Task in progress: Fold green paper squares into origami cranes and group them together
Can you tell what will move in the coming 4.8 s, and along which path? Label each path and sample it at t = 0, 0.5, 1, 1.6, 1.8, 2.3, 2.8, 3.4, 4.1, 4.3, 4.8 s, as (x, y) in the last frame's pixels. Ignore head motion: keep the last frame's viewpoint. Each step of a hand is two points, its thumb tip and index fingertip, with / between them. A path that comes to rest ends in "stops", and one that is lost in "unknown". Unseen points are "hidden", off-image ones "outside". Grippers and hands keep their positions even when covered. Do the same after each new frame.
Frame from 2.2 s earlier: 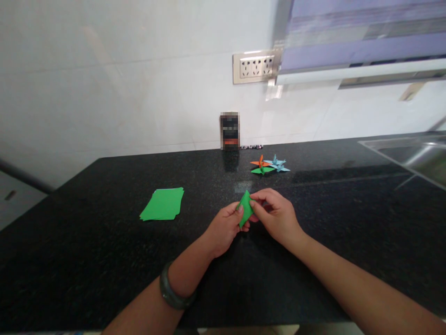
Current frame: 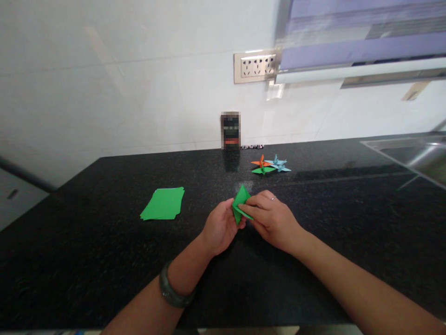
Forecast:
partly folded green paper crane: (241, 204) (240, 204) (240, 207) (240, 209) (241, 210) (245, 214) (248, 216) (250, 220) (254, 210) (256, 208) (249, 208)
left hand: (235, 198)/(244, 206) (236, 194)/(244, 203) (239, 196)/(245, 203) (239, 200)/(242, 215) (240, 201)/(245, 215) (242, 202)/(246, 219) (245, 204)/(246, 223) (246, 203)/(253, 221) (254, 213)/(257, 224) (255, 221)/(256, 224) (256, 212)/(252, 223)
right hand: (248, 216)/(237, 209) (238, 228)/(235, 216) (254, 202)/(254, 210) (245, 208)/(249, 216) (244, 207)/(250, 208) (244, 203)/(251, 214) (247, 200)/(250, 207) (247, 201)/(250, 208) (254, 197)/(253, 202) (257, 193)/(258, 199) (248, 198)/(247, 204)

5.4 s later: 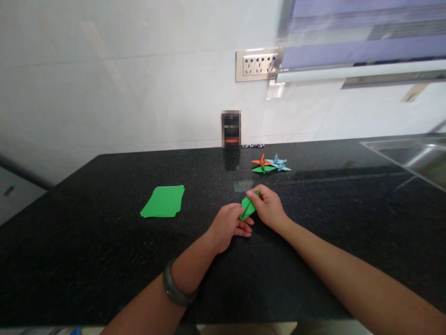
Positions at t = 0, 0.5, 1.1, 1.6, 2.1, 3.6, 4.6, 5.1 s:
partly folded green paper crane: (248, 206) (249, 202) (248, 205) (247, 205) (247, 203) (239, 204) stops
left hand: (245, 209)/(248, 210) (249, 214)/(247, 212) (244, 198)/(246, 206) (250, 211)/(248, 219) (246, 208)/(248, 217) (238, 198)/(233, 205) (242, 203)/(241, 202) (240, 203)/(241, 204)
right hand: (248, 192)/(249, 197) (251, 190)/(251, 195) (249, 191)/(249, 197) (246, 195)/(246, 199) (246, 191)/(249, 198) (241, 199)/(244, 205) stops

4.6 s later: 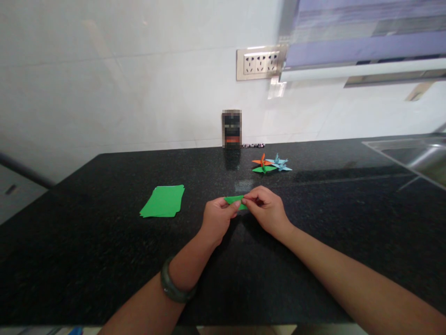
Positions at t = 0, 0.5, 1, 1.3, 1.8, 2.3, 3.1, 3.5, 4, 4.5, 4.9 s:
left hand: (243, 202)/(242, 202) (241, 203)/(242, 204) (239, 204)/(241, 207) (239, 203)/(240, 206) (241, 205)/(241, 206) (241, 201)/(241, 201) (238, 194)/(237, 200) (244, 200)/(242, 200) (242, 203)/(243, 206) (242, 201)/(242, 203) (240, 196)/(238, 204)
right hand: (245, 199)/(245, 202) (244, 202)/(244, 203) (244, 203)/(244, 206) (243, 202)/(242, 204) (242, 205)/(242, 212) (239, 206)/(235, 208) (246, 195)/(244, 197) (245, 199)/(244, 203) (245, 201)/(245, 208) (241, 204)/(241, 209) (239, 209)/(237, 209)

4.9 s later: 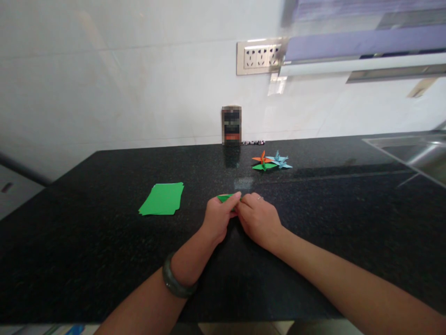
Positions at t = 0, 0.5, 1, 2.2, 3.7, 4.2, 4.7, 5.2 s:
partly folded green paper crane: (230, 199) (232, 201) (237, 203) (238, 200) (235, 196) (233, 198) (234, 200) (240, 188)
left hand: (240, 194)/(238, 202) (231, 187)/(235, 199) (241, 193)/(242, 202) (244, 199)/(244, 201) (239, 200)/(240, 204) (238, 193)/(237, 198) (240, 195)/(238, 199) (235, 190)/(237, 195)
right hand: (239, 207)/(237, 207) (239, 204)/(236, 205) (244, 198)/(247, 206) (244, 200)/(245, 200) (241, 203)/(237, 207) (241, 202)/(242, 202) (240, 201)/(242, 207) (247, 195)/(247, 201)

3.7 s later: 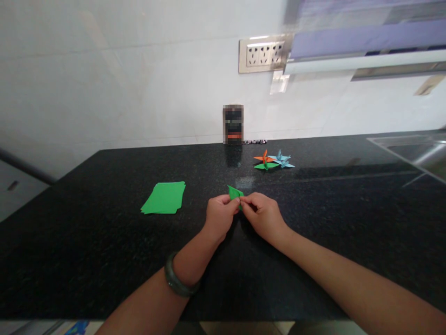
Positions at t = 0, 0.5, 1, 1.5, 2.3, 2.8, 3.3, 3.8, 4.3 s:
partly folded green paper crane: (237, 195) (235, 197) (237, 199) (242, 188) (239, 194) (238, 194) (239, 196) (240, 196) (242, 197)
left hand: (241, 199)/(242, 204) (240, 193)/(240, 198) (243, 195)/(240, 198) (237, 190)/(239, 194) (240, 193)/(243, 197) (246, 198)/(246, 198) (247, 199)/(245, 194) (243, 196)/(242, 197) (244, 199)/(246, 198)
right hand: (243, 203)/(239, 207) (243, 202)/(244, 202) (242, 200)/(244, 207) (249, 195)/(250, 200) (245, 203)/(241, 202) (247, 198)/(243, 201) (247, 195)/(247, 198) (245, 198)/(245, 202) (248, 199)/(250, 205)

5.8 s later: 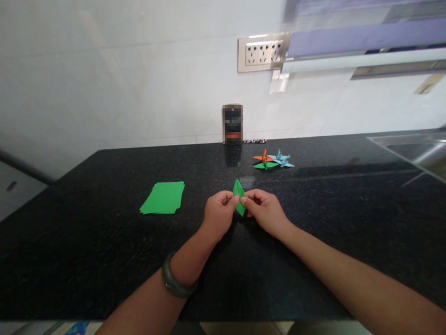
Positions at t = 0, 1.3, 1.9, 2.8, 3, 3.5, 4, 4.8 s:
partly folded green paper crane: (240, 198) (247, 208) (249, 210) (236, 194) (238, 197) (244, 194) (246, 193) (239, 192)
left hand: (241, 197)/(240, 203) (253, 207)/(252, 213) (255, 208)/(255, 214) (243, 197)/(242, 201) (243, 197)/(240, 200) (246, 199)/(244, 202) (243, 195)/(243, 197) (250, 203)/(249, 202)
right hand: (242, 199)/(242, 202) (255, 183)/(255, 190) (249, 186)/(250, 199) (240, 205)/(244, 212) (246, 193)/(249, 199) (248, 193)/(249, 192) (246, 197)/(252, 201) (249, 197)/(249, 200)

